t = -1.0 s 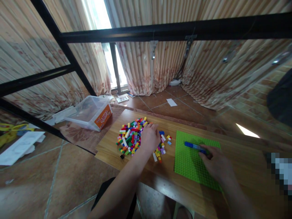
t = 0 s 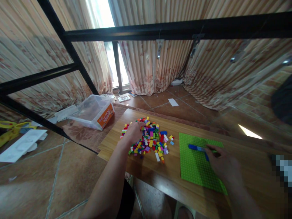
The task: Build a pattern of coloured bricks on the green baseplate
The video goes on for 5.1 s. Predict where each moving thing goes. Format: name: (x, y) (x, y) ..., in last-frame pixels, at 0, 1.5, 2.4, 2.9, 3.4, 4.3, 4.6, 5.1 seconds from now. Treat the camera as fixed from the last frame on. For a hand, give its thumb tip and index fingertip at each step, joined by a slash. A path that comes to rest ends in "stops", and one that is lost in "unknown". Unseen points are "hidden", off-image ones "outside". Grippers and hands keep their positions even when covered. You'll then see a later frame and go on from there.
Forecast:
small orange-red brick: hidden (178, 141) (180, 142) (177, 140) (158, 135) hidden hidden hidden
small purple brick: hidden hidden hidden hidden hidden hidden (157, 129) (173, 137)
left hand: (139, 132)/(147, 126) (183, 146)/(180, 137) (182, 146)/(181, 149) (179, 144)/(178, 148) (160, 137)/(159, 140) (145, 130)/(145, 129) (157, 131)/(158, 130) (174, 139)/(173, 138)
right hand: (206, 148)/(206, 148) (181, 143)/(177, 140) (182, 143)/(179, 141) (181, 140)/(176, 140) (173, 142)/(172, 141) (171, 144)/(168, 142) (172, 140)/(169, 139) (175, 140)/(174, 135)

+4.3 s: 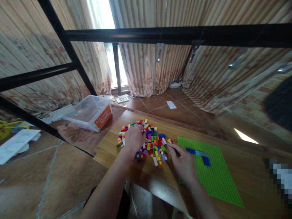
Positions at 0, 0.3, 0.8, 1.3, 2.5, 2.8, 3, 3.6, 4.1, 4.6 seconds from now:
small purple brick: hidden (155, 132) (172, 141) (171, 142) hidden hidden hidden hidden hidden hidden
left hand: (143, 133)/(143, 132) (155, 134)/(157, 134) (173, 144)/(172, 143) (168, 141)/(169, 144) (143, 133)/(147, 129) (146, 134)/(148, 133) (144, 134)/(146, 132) (169, 141)/(168, 141) (172, 140)/(170, 150) (152, 125)/(153, 131)
right hand: (170, 148)/(166, 146) (171, 145)/(167, 143) (174, 144)/(172, 139) (172, 143)/(170, 140) (169, 143)/(166, 141) (172, 144)/(168, 141) (173, 144)/(169, 142) (169, 144)/(168, 137) (168, 146)/(165, 141) (162, 144)/(161, 141)

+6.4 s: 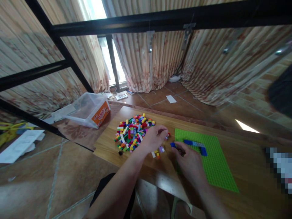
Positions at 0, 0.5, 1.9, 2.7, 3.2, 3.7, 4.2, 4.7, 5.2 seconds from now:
dark blue brick: (173, 145) (161, 140) hidden hidden hidden hidden hidden hidden hidden
handful of mixed coloured bricks: hidden hidden (158, 138) (155, 134) (162, 136) (170, 138) (170, 137) hidden hidden
left hand: (167, 132)/(169, 136) (129, 131)/(134, 126) (158, 136)/(160, 134) (155, 127)/(156, 131) (163, 132)/(164, 138) (168, 132)/(171, 137) (170, 134)/(173, 137) (146, 126)/(149, 129) (147, 130)/(142, 125)
right hand: (174, 147)/(173, 144) (162, 142)/(162, 140) (156, 143)/(157, 130) (155, 139)/(157, 128) (165, 135)/(159, 131) (175, 131)/(168, 130) (175, 131)/(167, 131) (160, 129)/(159, 129) (151, 134)/(150, 131)

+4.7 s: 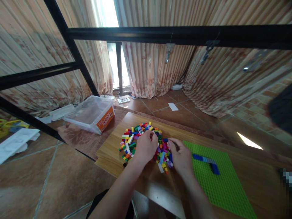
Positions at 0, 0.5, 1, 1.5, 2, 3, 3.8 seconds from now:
yellow brick: hidden hidden hidden hidden (195, 156) (200, 160) (199, 160)
left hand: (155, 136)/(157, 139) (155, 141)/(149, 134) (145, 125)/(146, 122) (153, 122)/(152, 120) (194, 147)/(194, 148) (193, 164)/(193, 151) (198, 169)/(197, 154)
right hand: (170, 141)/(167, 140) (159, 145)/(158, 142) (167, 143)/(163, 142) (175, 144)/(169, 144) (200, 153)/(193, 148) (203, 161)/(199, 162) (201, 159)/(197, 161)

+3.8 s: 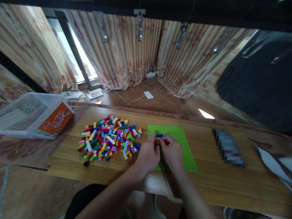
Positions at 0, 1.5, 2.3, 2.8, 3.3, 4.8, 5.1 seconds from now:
dark blue brick: (137, 147) (137, 147) (137, 147) (137, 147) (137, 147) (164, 146) (163, 147)
left hand: (157, 148)/(157, 135) (154, 150)/(159, 142) (150, 149)/(158, 139) (148, 149)/(158, 139) (151, 151)/(159, 139) (148, 146)/(153, 139) (156, 153)/(157, 140)
right hand: (161, 139)/(158, 141) (203, 138)/(198, 140) (223, 155)/(250, 157) (220, 158)/(247, 157) (225, 153)/(251, 157) (164, 149)/(164, 142) (164, 150)/(164, 145)

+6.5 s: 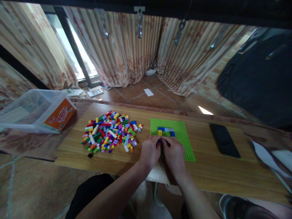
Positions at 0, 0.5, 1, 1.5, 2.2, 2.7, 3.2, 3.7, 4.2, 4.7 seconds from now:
left hand: (158, 143)/(162, 138) (159, 143)/(163, 142) (158, 141)/(163, 142) (153, 145)/(158, 139) (153, 145)/(152, 150) (152, 145)/(153, 150) (151, 145)/(153, 150) (166, 153)/(162, 136) (171, 155)/(162, 135) (135, 127)/(138, 119)
right hand: (164, 139)/(160, 139) (164, 144)/(158, 140) (164, 143)/(158, 138) (183, 137)/(179, 135) (160, 146)/(157, 148) (159, 146)/(156, 148) (158, 146)/(156, 149) (178, 136)/(176, 136) (172, 134)/(171, 132) (147, 133)/(146, 131)

